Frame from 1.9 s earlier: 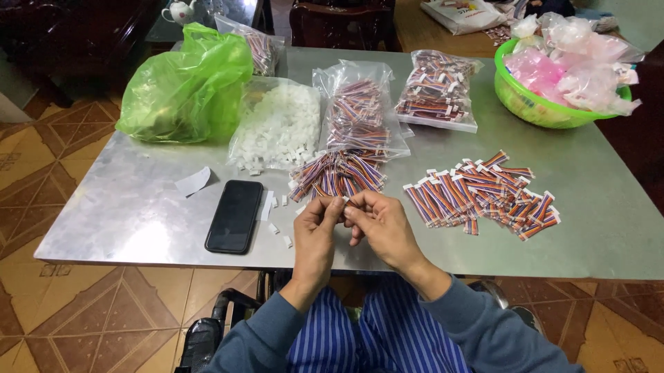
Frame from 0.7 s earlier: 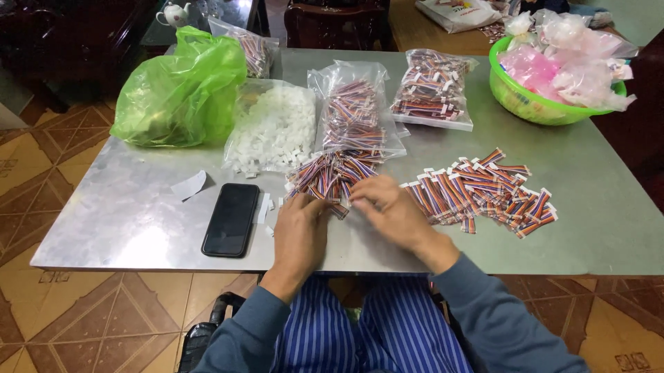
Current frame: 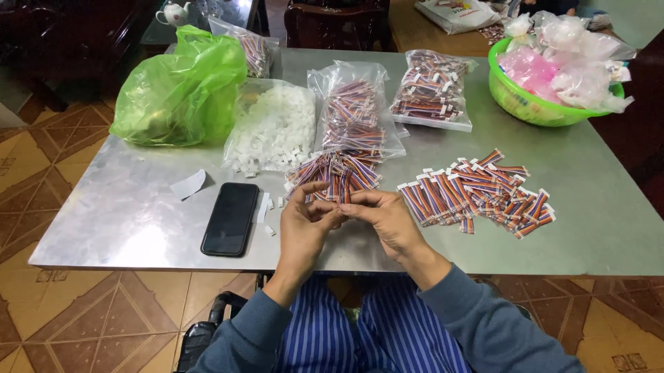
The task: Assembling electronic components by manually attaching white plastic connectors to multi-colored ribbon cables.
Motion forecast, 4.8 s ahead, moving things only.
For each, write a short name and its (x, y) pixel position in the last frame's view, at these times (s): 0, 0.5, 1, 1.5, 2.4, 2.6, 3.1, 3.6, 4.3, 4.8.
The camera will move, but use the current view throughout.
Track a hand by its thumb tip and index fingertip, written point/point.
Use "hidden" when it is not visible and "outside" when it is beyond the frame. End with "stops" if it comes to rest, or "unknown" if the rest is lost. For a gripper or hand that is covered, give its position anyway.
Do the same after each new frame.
striped ribbon cable: (343, 194) (355, 213) (346, 239) (357, 237) (356, 204) (356, 205) (348, 204) (349, 206) (356, 212) (356, 211)
left hand: (347, 210)/(327, 183) (359, 232)/(341, 192) (333, 209)/(334, 210) (348, 211)/(343, 212) (319, 226)/(322, 220) (329, 215)/(328, 210) (331, 202)/(335, 195) (335, 204)/(337, 197) (341, 212)/(344, 199) (342, 214)/(344, 201)
right hand: (335, 209)/(338, 203) (345, 201)/(351, 203) (329, 229)/(338, 232) (336, 231)/(343, 232) (350, 202)/(351, 203) (349, 204)/(349, 206) (348, 208)/(346, 212) (351, 209)/(349, 215) (353, 216)/(351, 217) (352, 217)/(354, 217)

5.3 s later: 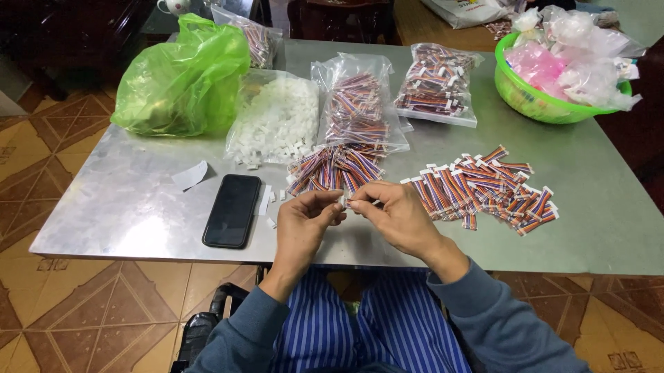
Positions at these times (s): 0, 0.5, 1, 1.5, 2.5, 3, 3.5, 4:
left hand: (341, 207)/(341, 193) (340, 204)/(341, 189) (339, 203)/(340, 190) (340, 202)/(341, 189) (339, 205)/(342, 190) (336, 203)/(341, 189) (335, 191)/(341, 190) (336, 195)/(341, 200)

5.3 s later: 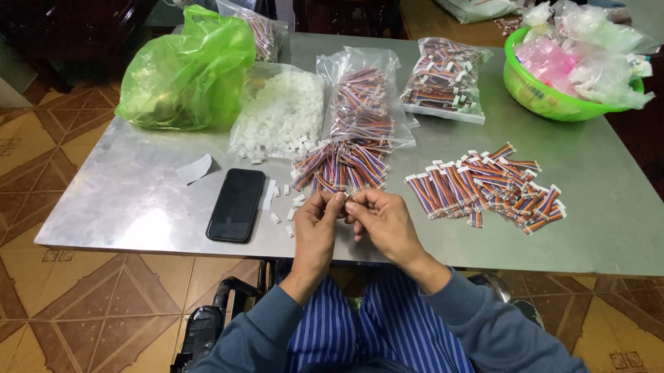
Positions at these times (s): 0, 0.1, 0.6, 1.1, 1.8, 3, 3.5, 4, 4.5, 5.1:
striped ribbon cable: (352, 202) (355, 200) (424, 183) stops
white plastic connector: (347, 196) (350, 194) (412, 168) stops
striped ribbon cable: hidden hidden hidden hidden (344, 184) (355, 224) (365, 230) (351, 201) (366, 192) (363, 195)
left hand: (344, 193)/(350, 202) (346, 193)/(352, 203) (355, 218)/(355, 199) (324, 207)/(321, 195) (347, 204)/(336, 179) (352, 195)/(350, 192) (360, 201)/(358, 201) (343, 192)/(343, 202) (304, 209)/(301, 202) (327, 203)/(329, 194)
right hand: (346, 204)/(345, 210) (349, 203)/(348, 207) (417, 167)/(434, 156) (342, 214)/(334, 201) (342, 199)/(343, 193) (337, 215)/(345, 216) (347, 220)/(352, 221) (337, 200)/(336, 205) (359, 188)/(359, 190) (354, 193)/(355, 195)

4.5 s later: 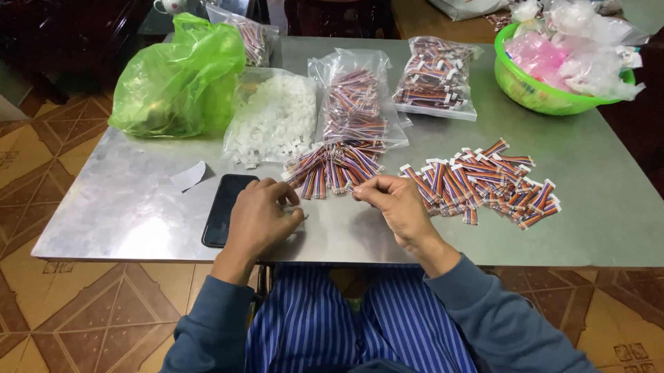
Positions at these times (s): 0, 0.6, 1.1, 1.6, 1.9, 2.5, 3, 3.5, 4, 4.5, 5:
left hand: (298, 213)/(295, 207) (321, 207)/(322, 197) (334, 203)/(339, 185) (333, 192)/(336, 184) (334, 192)/(338, 182) (338, 194)/(341, 184) (343, 197)/(345, 186) (345, 200)/(345, 189) (342, 202)/(343, 188) (333, 204)/(335, 194) (342, 195)/(344, 191)
right hand: (352, 190)/(352, 192) (347, 196)/(348, 197) (346, 197)/(346, 197) (351, 195)/(348, 198) (349, 197)/(347, 202) (353, 200)/(350, 205) (354, 203)/(352, 207) (355, 205)/(355, 210) (355, 201)/(352, 210) (350, 202)/(349, 202) (343, 203)/(342, 202)

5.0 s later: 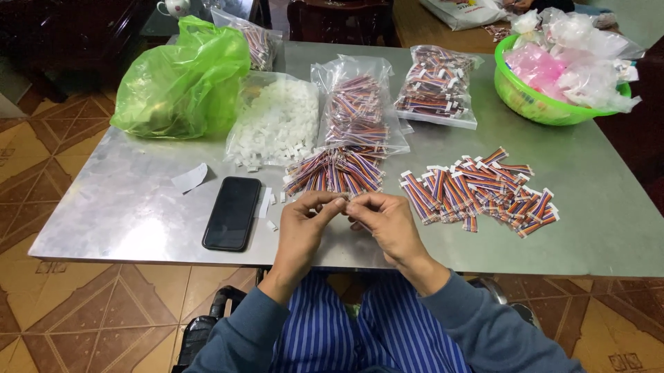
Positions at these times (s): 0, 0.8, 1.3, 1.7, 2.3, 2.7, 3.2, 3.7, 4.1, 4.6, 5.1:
striped ribbon cable: (351, 206) (348, 203) (361, 196) (359, 201) (352, 201) (351, 203) (352, 203) stops
left hand: (344, 199)/(346, 195) (342, 196)/(344, 198) (332, 211)/(336, 199) (335, 219)/(332, 215) (332, 196)/(337, 189) (336, 198)/(340, 188) (339, 200)/(341, 190) (340, 199)/(344, 190) (344, 204)/(346, 195) (343, 211)/(346, 195) (347, 210)/(349, 195)
right hand: (344, 207)/(343, 206) (341, 209)/(342, 205) (359, 195)/(360, 196) (357, 201)/(356, 201) (354, 203)/(351, 206) (350, 206)/(349, 212) (354, 204)/(352, 210) (355, 202)/(351, 208) (355, 209)/(353, 216) (352, 211)/(351, 212) (354, 207)/(352, 210)

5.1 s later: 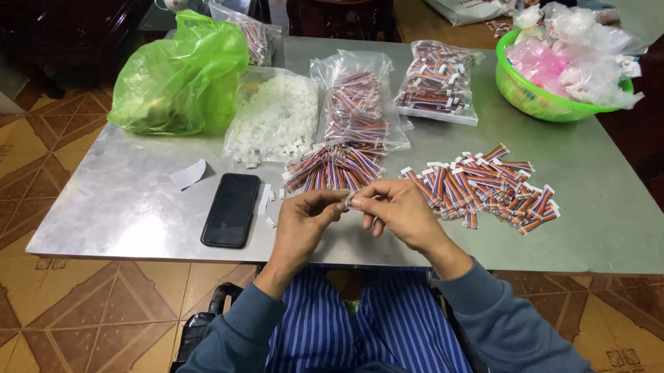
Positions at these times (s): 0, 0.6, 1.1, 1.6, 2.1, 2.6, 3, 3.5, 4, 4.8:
striped ribbon cable: (355, 203) (352, 204) (353, 205) (352, 199) (347, 203) (342, 206) (347, 203) (377, 190) (411, 182) hidden
white plastic connector: (345, 203) (343, 204) (343, 204) (343, 196) (342, 197) (339, 198) (342, 197) (365, 185) (402, 176) hidden
left hand: (348, 205)/(350, 190) (344, 205)/(346, 189) (342, 205)/(347, 190) (339, 190)/(345, 191) (342, 193)/(348, 200) (333, 192)/(338, 205) (338, 193)/(345, 204) (294, 176)/(304, 181) (345, 219)/(340, 199) (360, 229)/(354, 224)
right hand: (355, 203)/(353, 205) (355, 205)/(352, 205) (352, 208)/(349, 210) (353, 205)/(350, 206) (348, 202)/(343, 205) (339, 209)/(340, 207) (342, 207)/(341, 210) (370, 191)/(372, 189) (395, 181)/(395, 174) (408, 189)/(407, 182)

